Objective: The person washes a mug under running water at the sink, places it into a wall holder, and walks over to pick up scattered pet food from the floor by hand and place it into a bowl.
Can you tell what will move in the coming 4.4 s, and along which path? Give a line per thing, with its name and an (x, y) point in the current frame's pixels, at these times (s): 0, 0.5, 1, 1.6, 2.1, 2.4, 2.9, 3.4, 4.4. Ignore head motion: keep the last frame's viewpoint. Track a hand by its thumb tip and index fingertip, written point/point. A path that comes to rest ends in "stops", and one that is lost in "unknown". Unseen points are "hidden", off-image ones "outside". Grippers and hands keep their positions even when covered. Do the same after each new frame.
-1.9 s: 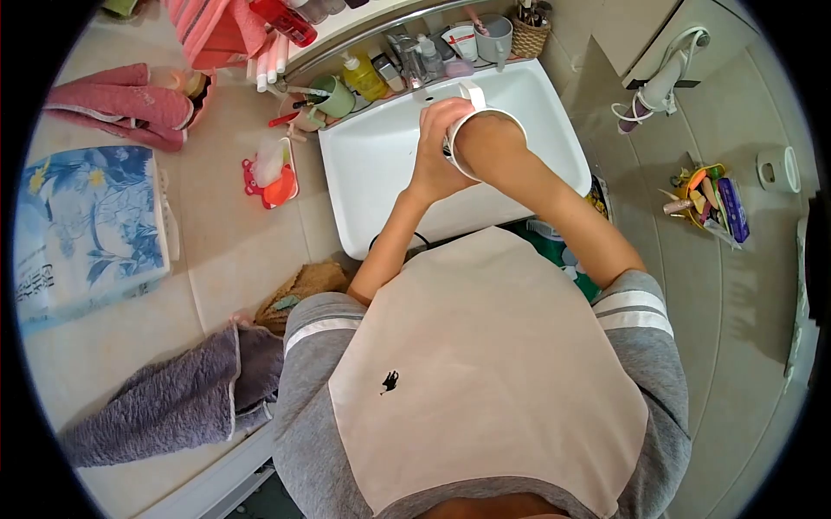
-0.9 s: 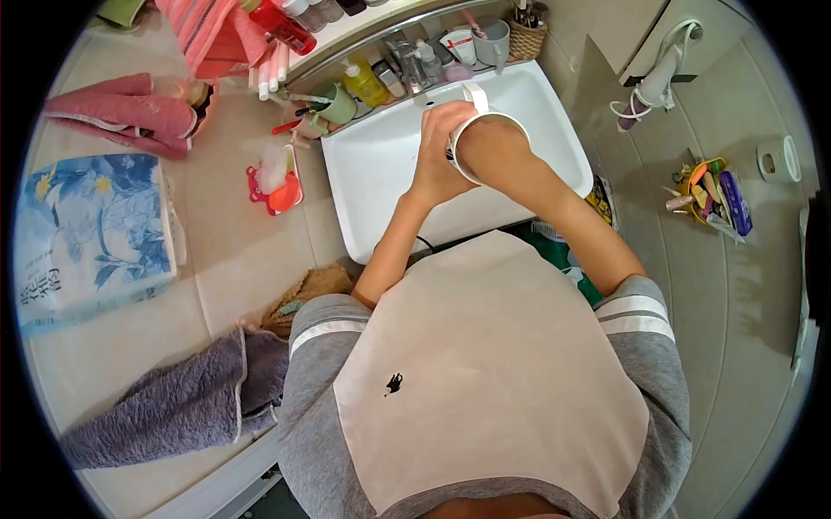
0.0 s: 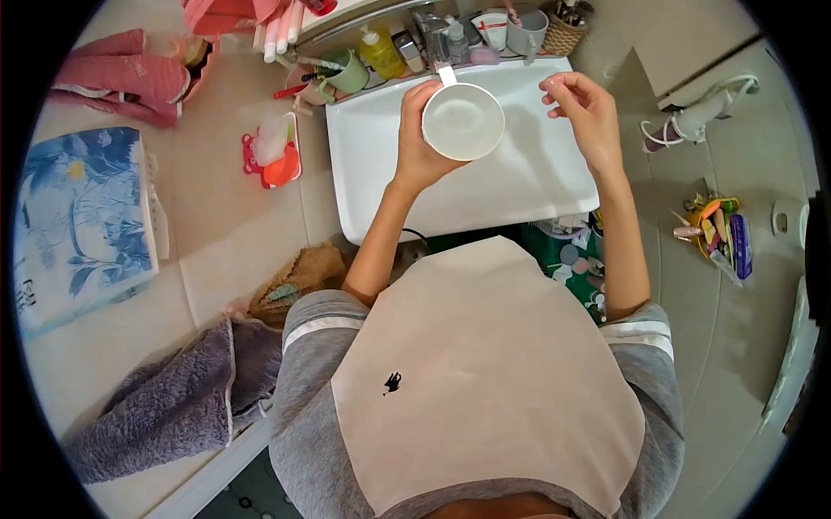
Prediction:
white mug with cartoon print: (462, 122) (427, 123) (445, 109) (461, 106) (464, 117) (466, 118) (451, 116) (460, 143) (463, 162)
left hand: (478, 149)/(438, 85) (443, 141)/(406, 101) (457, 127)/(430, 96) (478, 120)/(452, 83) (477, 135)/(457, 95) (478, 138)/(459, 97) (466, 135)/(433, 98) (469, 162)/(447, 124) (471, 176)/(462, 141)
right hand: (549, 84)/(544, 88) (461, 16)/(450, 23) (474, 35)/(466, 33) (460, 113)/(458, 112) (465, 139)/(462, 136) (462, 138)/(458, 134) (488, 81)/(481, 71) (479, 135)/(478, 136) (471, 183)/(466, 182)

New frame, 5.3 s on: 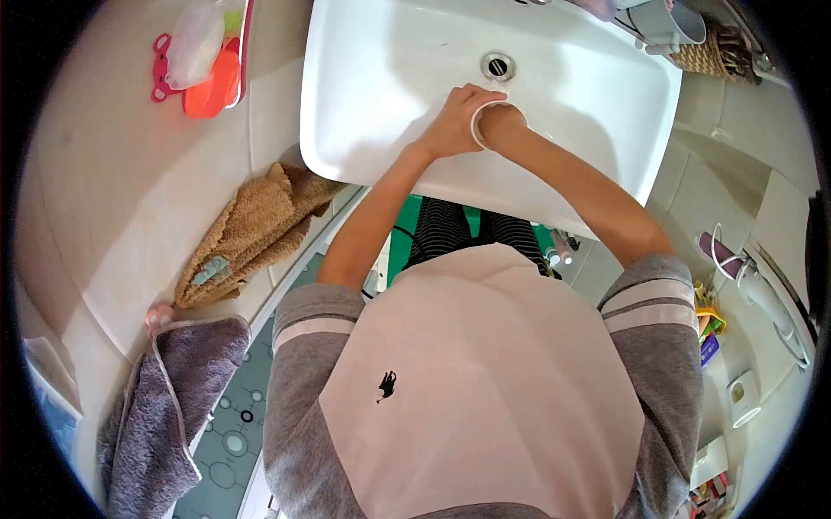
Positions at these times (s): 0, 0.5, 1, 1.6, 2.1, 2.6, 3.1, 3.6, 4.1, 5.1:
left hand: (494, 145)/(507, 101) (498, 149)/(511, 107) (499, 150)/(511, 110) (499, 150)/(512, 110) (499, 149)/(512, 112) (496, 146)/(512, 108) (495, 147)/(512, 107) (497, 134)/(490, 87) (503, 142)/(512, 104) (503, 143)/(508, 101)
right hand: (480, 136)/(478, 127) (485, 140)/(479, 129) (487, 141)/(484, 129) (482, 127)/(474, 127) (482, 118)/(483, 122) (485, 111)/(485, 117) (480, 116)/(492, 121) (548, 118)/(536, 104) (468, 122)/(465, 117) (483, 138)/(472, 132)

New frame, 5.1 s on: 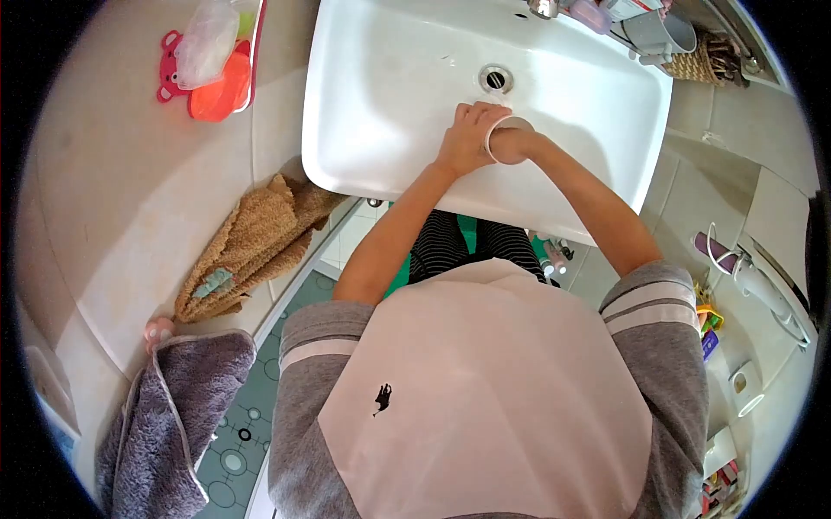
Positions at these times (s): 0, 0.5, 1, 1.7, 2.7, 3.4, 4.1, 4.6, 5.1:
white mug with cartoon print: (504, 138) (504, 132) (508, 137) (515, 42) (523, 59) (518, 90) (520, 90) (514, 64) (506, 67)
left hand: (504, 154)/(509, 113) (497, 153)/(505, 108) (504, 151)/(507, 111) (525, 78)/(496, 15) (533, 93)/(511, 29) (519, 109)/(530, 71) (506, 93)/(538, 80) (501, 79)/(525, 40) (502, 93)/(510, 37)
right hand: (483, 150)/(472, 144) (493, 150)/(482, 145) (560, 133)/(535, 121) outside (545, 41)/(530, 37) (480, 83)/(464, 81) (495, 95)/(490, 74) (528, 99)/(511, 75) outside

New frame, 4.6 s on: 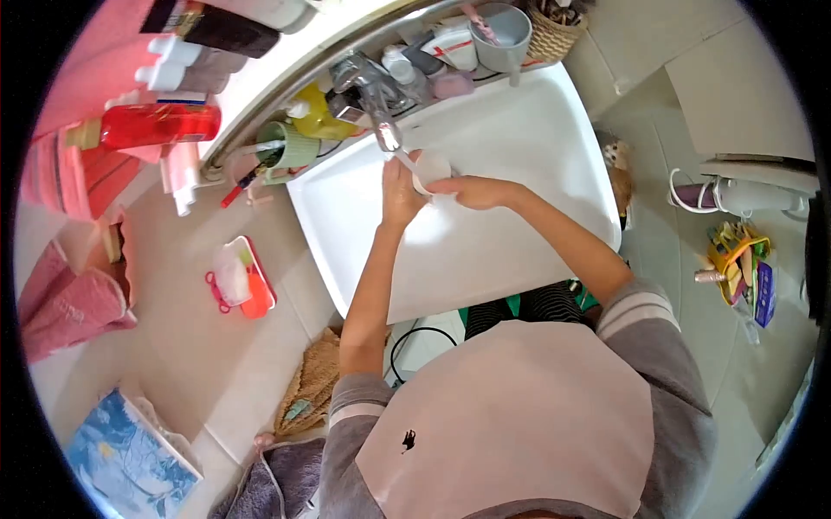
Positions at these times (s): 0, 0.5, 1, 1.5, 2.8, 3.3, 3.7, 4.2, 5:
white mug with cartoon print: (428, 174) (415, 189) (384, 219) (423, 207) (475, 237) (426, 193) (526, 297) (518, 341) (544, 397)
chrome faucet lever: (356, 71) (353, 85) (357, 90) stops
left hand: (431, 190)/(421, 152) (428, 208)/(400, 167) (387, 242)/(400, 198) (422, 237)/(428, 190) (464, 261)/(470, 208) (431, 209)/(446, 177) (516, 289)/(521, 293) (528, 332)/(489, 350) (537, 376)/(544, 422)
right hand: (453, 196)/(428, 187) (383, 104)/(344, 74) (464, 207)/(448, 179) (493, 242)/(489, 226) (518, 255)/(518, 237) (529, 270)/(526, 242) (570, 327)/(587, 306) (597, 392)/(598, 391) (535, 436)/(516, 440)

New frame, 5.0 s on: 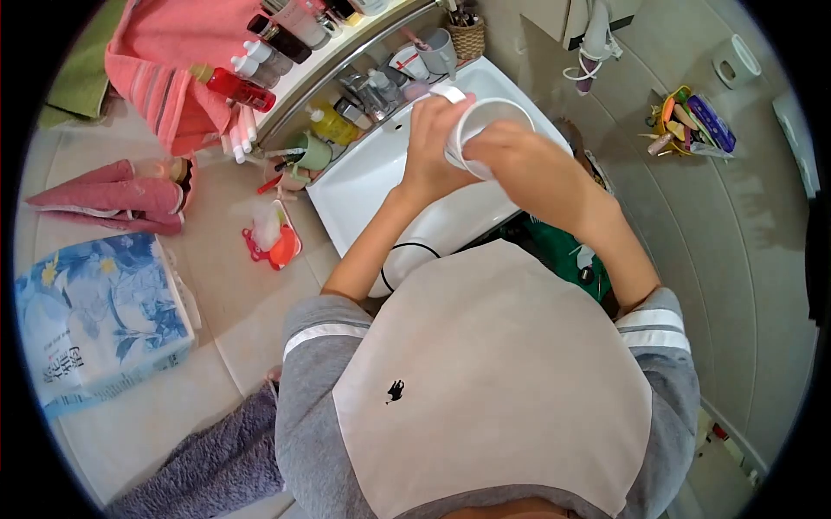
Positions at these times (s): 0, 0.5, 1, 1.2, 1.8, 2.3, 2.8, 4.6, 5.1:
white mug with cartoon print: (486, 135) (479, 138) (467, 149) (470, 145) (395, 132) (382, 124) (376, 163) hidden hidden
left hand: (492, 157)/(465, 100) (478, 161)/(500, 144) (470, 174)/(496, 151) (474, 173)/(487, 140) (443, 150)/(356, 120) (428, 145)/(345, 119) (374, 195)/(399, 191) (570, 147)/(575, 148) (574, 233)/(580, 230)
right hand: (499, 166)/(478, 158) (452, 133)/(435, 127) (471, 185)/(444, 174) (486, 178)/(471, 170) (488, 113)/(474, 84) (454, 92)/(440, 69) (485, 174)/(461, 142) unknown

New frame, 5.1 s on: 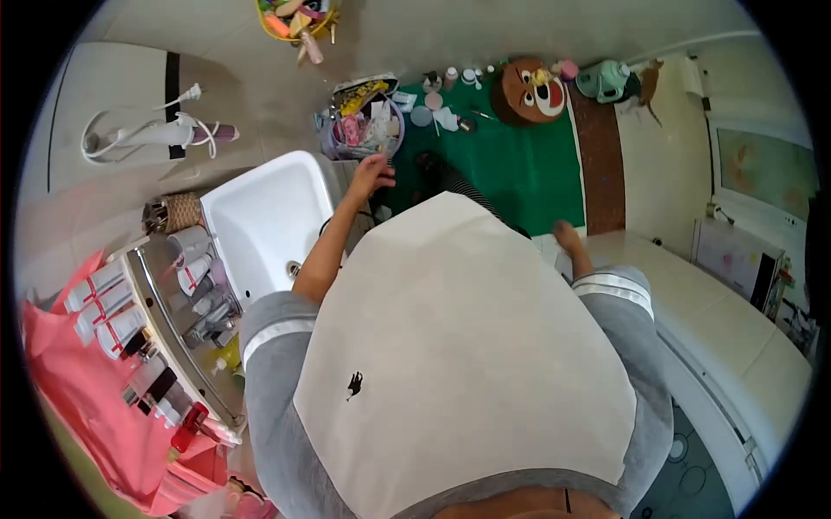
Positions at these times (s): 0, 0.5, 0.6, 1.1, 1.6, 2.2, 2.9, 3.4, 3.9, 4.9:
left hand: (384, 171)/(386, 159) (398, 161)/(403, 149) (413, 138)/(418, 125) unknown
right hand: (546, 229)/(552, 221) (566, 271)/(570, 265) (589, 247)/(591, 239) (630, 245)/(627, 242) (635, 208)/(634, 198) (630, 221)/(632, 220) (610, 271)/(607, 270) (684, 232)/(681, 230) (710, 203)/(706, 202) (746, 72)/(743, 69)

